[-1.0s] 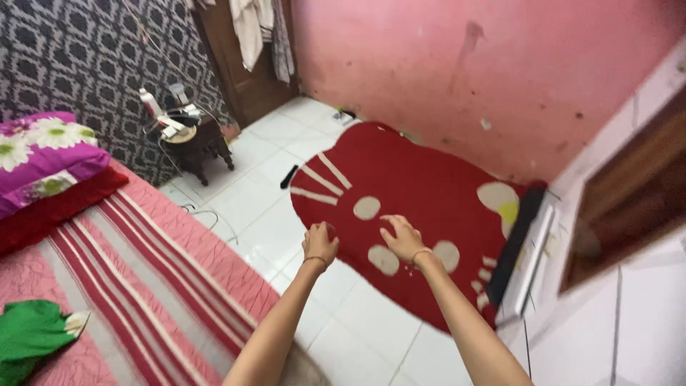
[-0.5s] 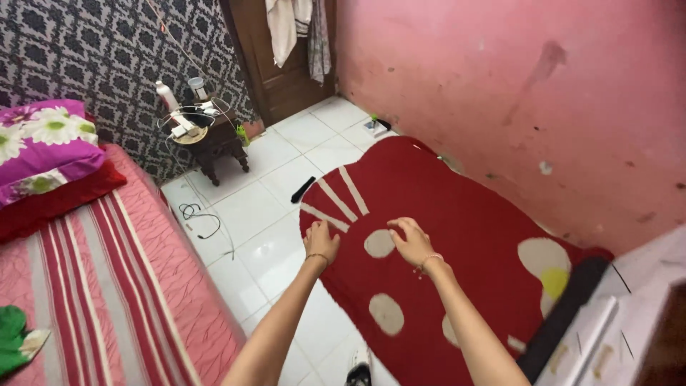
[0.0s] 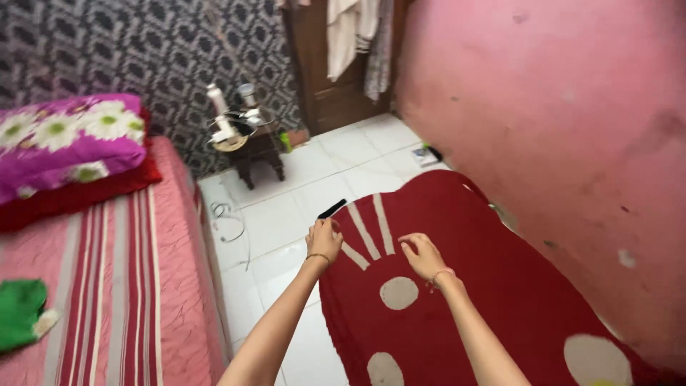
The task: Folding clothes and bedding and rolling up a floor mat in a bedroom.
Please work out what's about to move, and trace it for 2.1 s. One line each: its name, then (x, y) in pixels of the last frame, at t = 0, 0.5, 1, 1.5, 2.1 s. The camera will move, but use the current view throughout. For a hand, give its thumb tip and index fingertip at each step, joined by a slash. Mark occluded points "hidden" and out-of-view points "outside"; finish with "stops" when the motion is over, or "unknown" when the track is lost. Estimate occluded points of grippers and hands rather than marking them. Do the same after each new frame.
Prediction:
left hand: (341, 235)/(336, 227) (341, 204)/(337, 196) (338, 181)/(335, 175) (388, 197)/(386, 189) (405, 213)/(402, 203)
right hand: (403, 245)/(400, 240) (386, 196)/(381, 194) (387, 176)/(384, 175) (442, 215)/(443, 213) (472, 253)/(472, 249)

